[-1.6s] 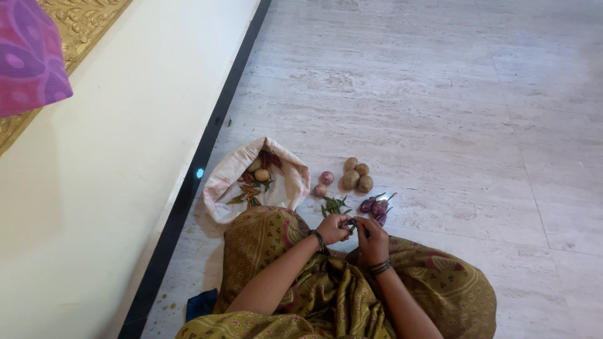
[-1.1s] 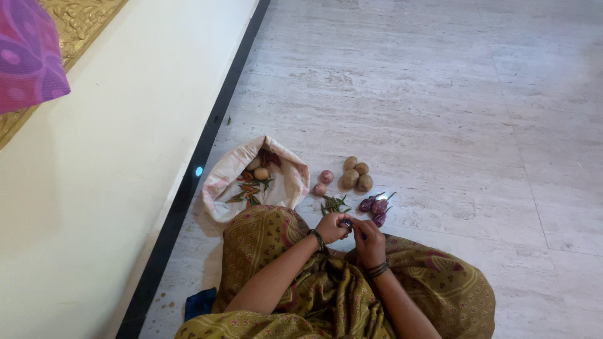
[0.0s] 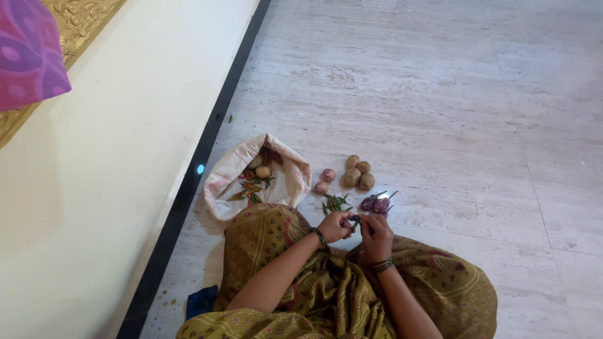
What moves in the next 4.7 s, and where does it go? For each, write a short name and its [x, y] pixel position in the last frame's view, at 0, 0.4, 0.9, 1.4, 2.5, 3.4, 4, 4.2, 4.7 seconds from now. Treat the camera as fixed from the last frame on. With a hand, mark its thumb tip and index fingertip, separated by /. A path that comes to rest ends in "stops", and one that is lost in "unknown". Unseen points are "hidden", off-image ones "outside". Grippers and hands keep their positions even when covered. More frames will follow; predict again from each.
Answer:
green chili: [353, 224] [352, 224] [353, 225] [352, 224] [348, 223] [353, 225] [341, 222] [353, 225] [346, 224]
right hand: [362, 221]/[362, 215] [361, 221]/[361, 216] [362, 220]/[362, 214] [361, 221]/[360, 215] [358, 222]/[357, 216] [361, 222]/[360, 217] [353, 227]/[351, 221] [361, 222]/[359, 216] [355, 225]/[354, 219]

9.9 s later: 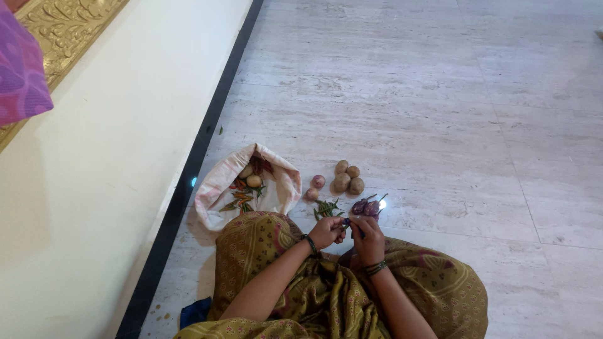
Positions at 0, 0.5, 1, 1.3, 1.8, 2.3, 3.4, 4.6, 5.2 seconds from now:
left hand: [343, 229]/[350, 225] [340, 228]/[348, 224] [342, 228]/[346, 225] [341, 227]/[346, 223] [342, 228]/[348, 225] [342, 226]/[348, 224] [345, 228]/[342, 230] [343, 225]/[340, 226] [340, 221]/[337, 224]

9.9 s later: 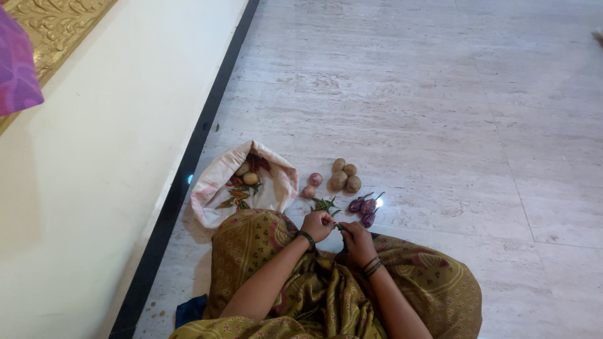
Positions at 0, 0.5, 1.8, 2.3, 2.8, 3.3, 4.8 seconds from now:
green chili: [338, 225] [340, 226] [338, 227] [338, 226] [327, 216] [327, 216] hidden
left hand: [335, 224]/[332, 224] [336, 224]/[333, 224] [339, 228]/[337, 228] [337, 224]/[335, 224] [324, 205]/[319, 206] [322, 187]/[314, 188] [326, 217]/[326, 209]
right hand: [343, 232]/[342, 224] [344, 232]/[343, 224] [344, 233]/[342, 225] [344, 231]/[344, 229] [395, 213]/[387, 214] [393, 224]/[389, 209] [355, 235]/[357, 219]

